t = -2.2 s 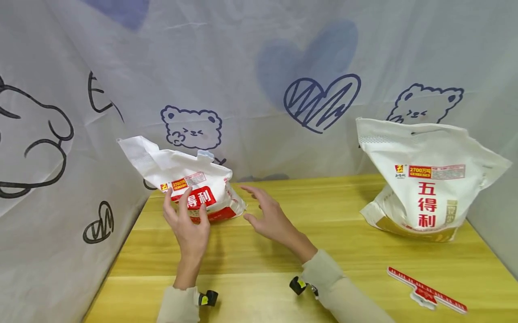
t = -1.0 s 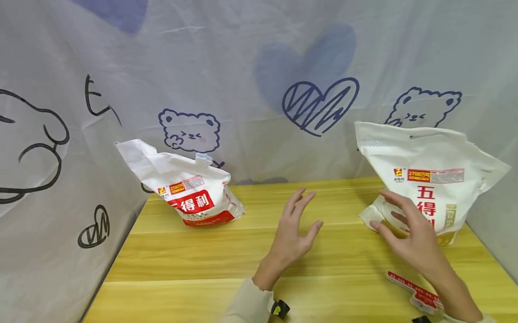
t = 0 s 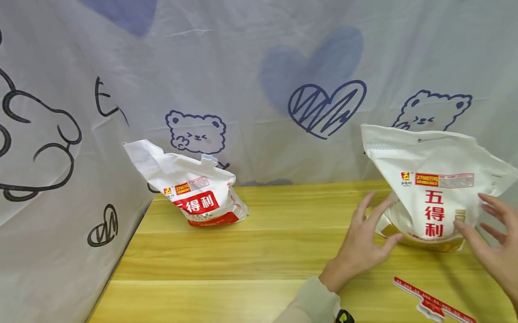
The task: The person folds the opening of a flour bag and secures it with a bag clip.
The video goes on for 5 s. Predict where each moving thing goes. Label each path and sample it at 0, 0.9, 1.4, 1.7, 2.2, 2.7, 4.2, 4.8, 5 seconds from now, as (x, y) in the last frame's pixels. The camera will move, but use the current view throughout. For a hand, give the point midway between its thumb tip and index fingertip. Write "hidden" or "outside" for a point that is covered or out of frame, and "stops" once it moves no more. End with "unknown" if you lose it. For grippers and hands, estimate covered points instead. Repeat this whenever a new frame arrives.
white and gold flour bag: (434, 189) (434, 190) (435, 190) (434, 189) (412, 186) (377, 186) (294, 197) (285, 201) (283, 202)
left hand: (388, 214) (408, 213) (412, 215) (412, 216) (391, 212) (362, 211) (287, 224) (280, 229) (278, 231)
right hand: (458, 205) (462, 204) (455, 202) (450, 202) (428, 199) (392, 197) (313, 207) (306, 212) (305, 213)

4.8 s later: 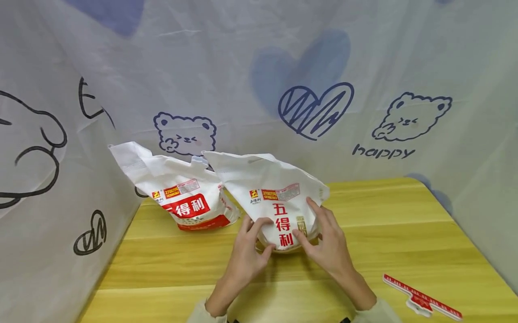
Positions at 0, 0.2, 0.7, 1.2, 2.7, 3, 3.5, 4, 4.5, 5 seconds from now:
left hand: (272, 230) (270, 232) (269, 231) (257, 217) (264, 167) (263, 174) (270, 169) (272, 173) (270, 177) (269, 179)
right hand: (297, 212) (296, 214) (297, 213) (320, 200) (314, 190) (313, 192) (308, 190) (306, 192) (310, 190) (312, 188)

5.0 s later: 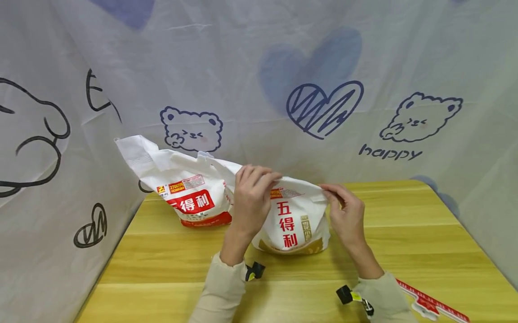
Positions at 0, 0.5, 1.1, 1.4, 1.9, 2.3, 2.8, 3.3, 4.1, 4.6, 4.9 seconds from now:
red and white bag clip: (427, 301) (427, 301) (427, 301) (427, 301) (427, 301) (425, 300) (424, 298) (425, 297) (426, 296) (426, 286) (426, 286)
right hand: (318, 187) (320, 190) (347, 208) (361, 234) (393, 284) (402, 299) (403, 295) (405, 299) (405, 292) (412, 282) (413, 285)

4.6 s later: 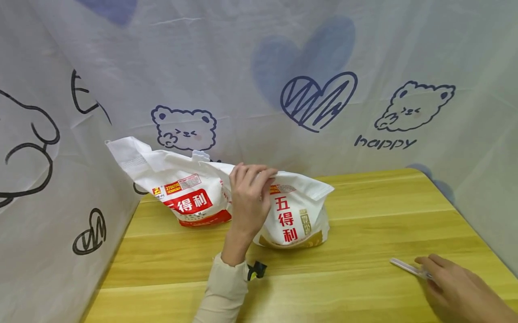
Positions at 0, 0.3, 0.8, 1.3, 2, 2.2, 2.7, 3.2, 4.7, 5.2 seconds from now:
red and white bag clip: (423, 274) (423, 274) (416, 267) (410, 243) (402, 209) (398, 201) (385, 189) (378, 186) (360, 184) (353, 183)
right hand: (409, 270) (411, 272) (406, 265) (397, 238) (392, 206) (390, 198) (378, 189) (370, 185) (359, 181) (353, 179)

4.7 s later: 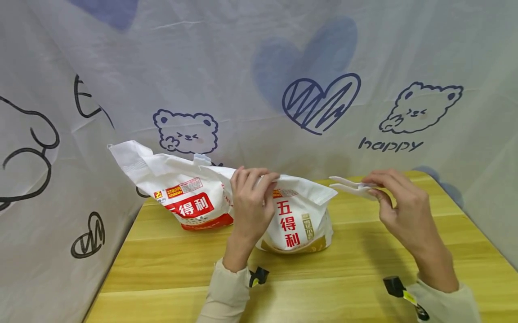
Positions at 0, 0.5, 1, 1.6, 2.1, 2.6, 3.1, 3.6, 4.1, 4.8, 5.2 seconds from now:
red and white bag clip: (363, 189) (357, 187) (337, 180) (317, 176) (304, 178) (300, 181) (300, 182) (300, 182) (302, 182) (305, 176) (305, 176)
left hand: (274, 178) (274, 178) (274, 177) (270, 176) (268, 175) (267, 175) (267, 175) (268, 174) (269, 175) (258, 179) (243, 188)
right hand: (363, 185) (357, 183) (337, 174) (319, 172) (307, 176) (304, 178) (302, 180) (300, 180) (305, 181) (312, 184) (314, 187)

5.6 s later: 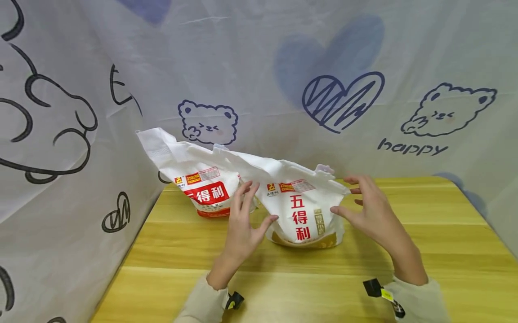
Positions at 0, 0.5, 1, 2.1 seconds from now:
white and gold flour bag: (296, 200) (297, 200) (297, 198) (297, 184)
red and white bag clip: (320, 172) (320, 173) (320, 170) (319, 159)
left hand: (266, 198) (287, 221) (287, 218) (288, 204)
right hand: (331, 192) (325, 202) (325, 198) (313, 200)

